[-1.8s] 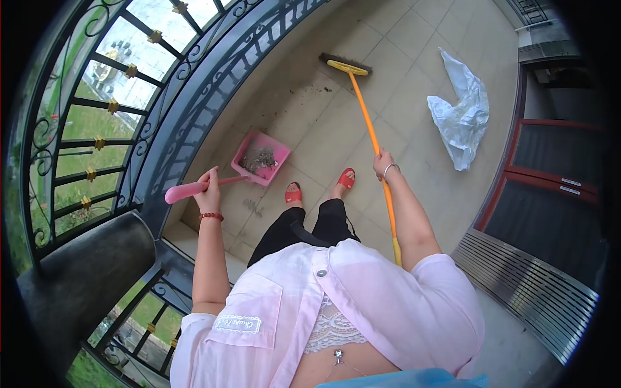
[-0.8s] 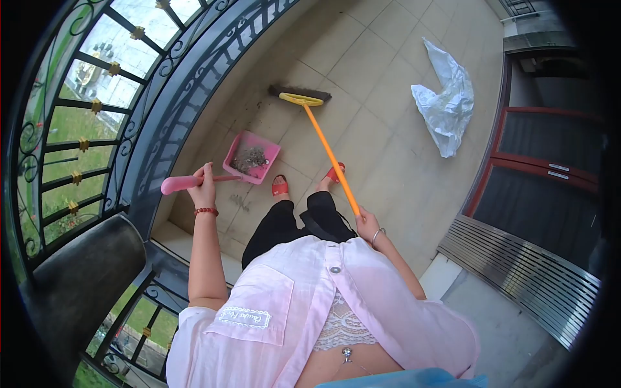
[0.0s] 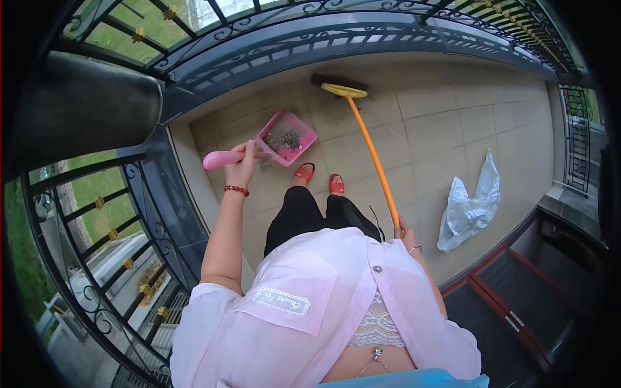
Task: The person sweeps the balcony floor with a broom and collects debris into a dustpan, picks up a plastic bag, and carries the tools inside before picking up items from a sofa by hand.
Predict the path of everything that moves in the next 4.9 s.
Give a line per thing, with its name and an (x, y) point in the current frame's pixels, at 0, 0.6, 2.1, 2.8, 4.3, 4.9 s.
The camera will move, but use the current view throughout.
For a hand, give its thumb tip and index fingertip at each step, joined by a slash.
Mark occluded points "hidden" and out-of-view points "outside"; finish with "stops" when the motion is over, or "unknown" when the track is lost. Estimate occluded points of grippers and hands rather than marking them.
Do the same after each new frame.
broom with orange handle: (369, 141) (313, 188) (265, 161) (259, 143) (320, 280) (373, 175)
pink long-handled dustpan: (285, 139) (269, 265) (290, 282) (294, 264) (373, 298) (394, 275)
left hand: (251, 143)/(252, 145) (269, 292)/(272, 288) (317, 320)/(318, 316) (321, 309)/(321, 304) (399, 315)/(400, 309) (419, 298)/(420, 294)
right hand: (398, 225)/(399, 214) (417, 208)/(413, 194) (324, 132)/(312, 121) (309, 111)/(301, 107) (340, 247)/(332, 247) (430, 136)/(417, 135)

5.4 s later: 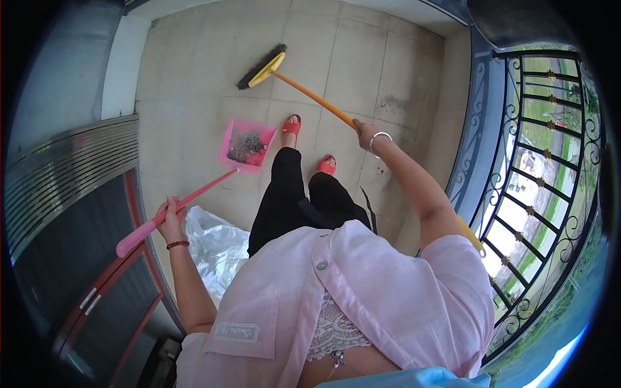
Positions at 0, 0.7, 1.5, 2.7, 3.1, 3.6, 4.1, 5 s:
broom with orange handle: (310, 95) (357, 118) (421, 159) (458, 106) (451, 124) (459, 90) (416, 181) (400, 250)
pink long-handled dustpan: (245, 148) (246, 168) (272, 145) (397, 62) (404, 9) (393, 10) (391, 36) (440, 119)
left hand: (169, 195)/(175, 199) (186, 217)/(192, 218) (208, 192)/(212, 195) (313, 36)/(308, 45) outside outside outside (456, 23)/(447, 22)
right hand: (366, 135)/(361, 125) (425, 183)/(420, 167) (465, 225)/(463, 211) (468, 162)/(468, 155) (458, 184)/(458, 180) (464, 148)/(465, 143) (386, 228)/(390, 225) (343, 257)/(344, 257)

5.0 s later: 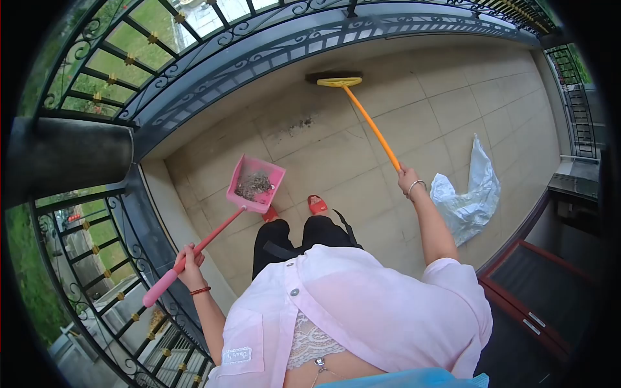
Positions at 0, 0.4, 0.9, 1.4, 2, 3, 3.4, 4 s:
broom with orange handle: (369, 119) (345, 119) (261, 165) (285, 167) (231, 168) (224, 160) (210, 211) (215, 209)
pink long-handled dustpan: (254, 185) (223, 156) (186, 138) (191, 130) (179, 130) (170, 134) (173, 171) (156, 203)
left hand: (186, 247)/(190, 247) (149, 189)/(154, 192) (147, 133)/(149, 138) (168, 109)/(168, 113) (172, 99)/(170, 103) (159, 111)/(159, 114) (155, 142)/(155, 146) (135, 186)/(137, 190)
right hand: (401, 174)/(399, 167) (350, 151)/(351, 152) (252, 236)/(262, 227) (268, 208)/(273, 206) (209, 220)/(219, 216) (215, 214)/(224, 208) (221, 269)/(226, 258) (231, 256)/(235, 246)

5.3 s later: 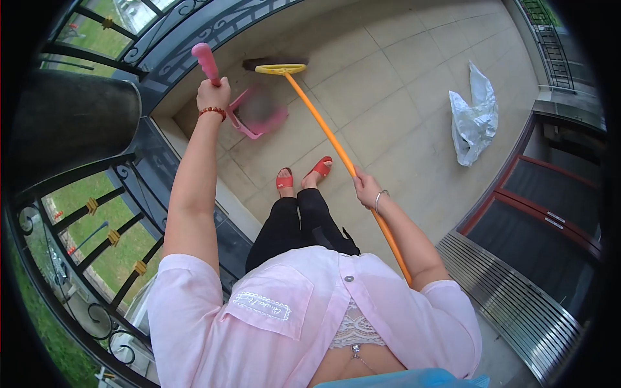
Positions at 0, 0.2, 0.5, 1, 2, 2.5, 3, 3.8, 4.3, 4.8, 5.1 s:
broom with orange handle: (320, 121) (323, 107) (296, 151) (295, 121) (356, 138) (360, 126) (380, 93) (333, 176) (319, 200) (402, 122) (407, 140)
pink long-handled dustpan: (256, 113) (252, 114) (246, 123) (254, 143) (306, 217) (312, 189) (309, 155) (279, 165) (268, 197) (288, 175) (292, 169)
left hand: (225, 78)/(222, 87) (222, 83)/(220, 91) (212, 85)/(211, 93) (203, 158)/(206, 163) (279, 273)/(283, 270) (284, 221)/(284, 222) (269, 160)/(265, 165) (236, 136)/(235, 141) (241, 169)/(240, 172) (251, 160)/(248, 165) (258, 152)/(254, 157)
right hand: (355, 178)/(354, 164) (344, 152)/(343, 141) (349, 214)/(345, 201) (336, 153)/(333, 143) (412, 156)/(403, 146) (399, 152)/(394, 144) (390, 116)/(386, 114) (379, 231)/(376, 217) (361, 240)/(357, 229) (414, 157)/(412, 151) (413, 169)/(410, 168)

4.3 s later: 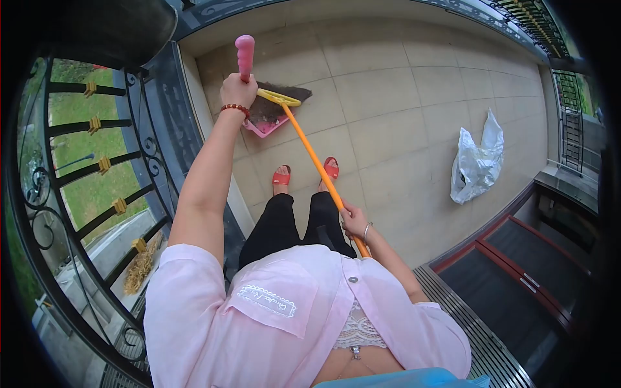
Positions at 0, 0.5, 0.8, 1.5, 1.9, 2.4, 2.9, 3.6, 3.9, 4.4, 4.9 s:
broom with orange handle: (312, 153) (415, 110) (414, 133) (335, 155) (365, 134) (318, 145) (381, 149) (343, 204) (350, 184) (334, 221) (335, 193)
pink long-handled dustpan: (264, 118) (292, 108) (297, 104) (275, 119) (283, 137) (302, 212) (306, 217) (293, 203) (290, 210) (283, 235) (299, 255)
left hand: (251, 76)/(247, 83) (263, 75)/(257, 81) (272, 72)/(266, 78) (224, 110)/(223, 114) (238, 230)/(240, 224) (280, 280)/(283, 273) (270, 248)/(276, 247) (260, 163)/(258, 164) (255, 188)/(252, 189) (252, 219)/(253, 220) (267, 267)/(268, 266)
right hand: (344, 211)/(343, 200) (419, 147)/(417, 142) (414, 163)/(411, 162) (381, 235)/(379, 218) (409, 186)/(404, 172) (356, 161)/(352, 156) (416, 182)/(412, 170) (383, 252)/(381, 240) (384, 229)/(382, 217) (376, 263)/(373, 252) (362, 218)/(360, 209)

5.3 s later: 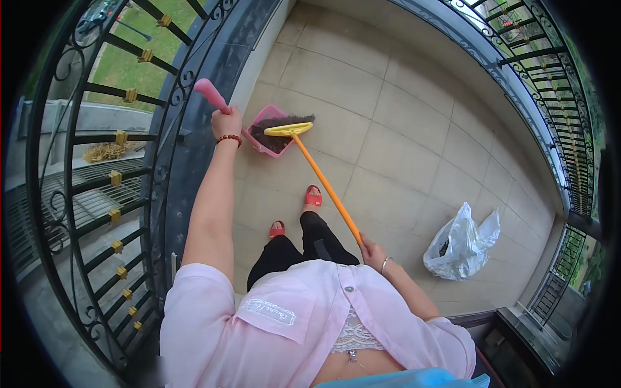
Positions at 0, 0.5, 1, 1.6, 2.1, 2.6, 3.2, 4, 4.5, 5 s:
broom with orange handle: (320, 177) (337, 123) (297, 205) (283, 211) (330, 224) (281, 258) (287, 227) (280, 249) (283, 312) (274, 305)
pink long-handled dustpan: (268, 136) (247, 168) (236, 184) (219, 223) (227, 239) (225, 245) (213, 262) (222, 291) (232, 306) (229, 331)
left hand: (234, 107)/(234, 114) (206, 160)/(210, 167) (202, 174)/(204, 181) (188, 219)/(192, 223) (188, 234)/(193, 236) (191, 233)/(195, 237) (185, 267)/(189, 267) (197, 302)/(201, 302) (205, 317)/(210, 316) (212, 336)/(217, 336)
right hand: (361, 237)/(360, 222) (349, 164)/(352, 155) (342, 269)/(340, 254) (315, 259)/(315, 245) (343, 273)/(346, 261) (308, 309)/(309, 297) (304, 266)/(307, 253) (305, 280)/(306, 267) (329, 341)/(325, 331) (307, 327)/(304, 317)

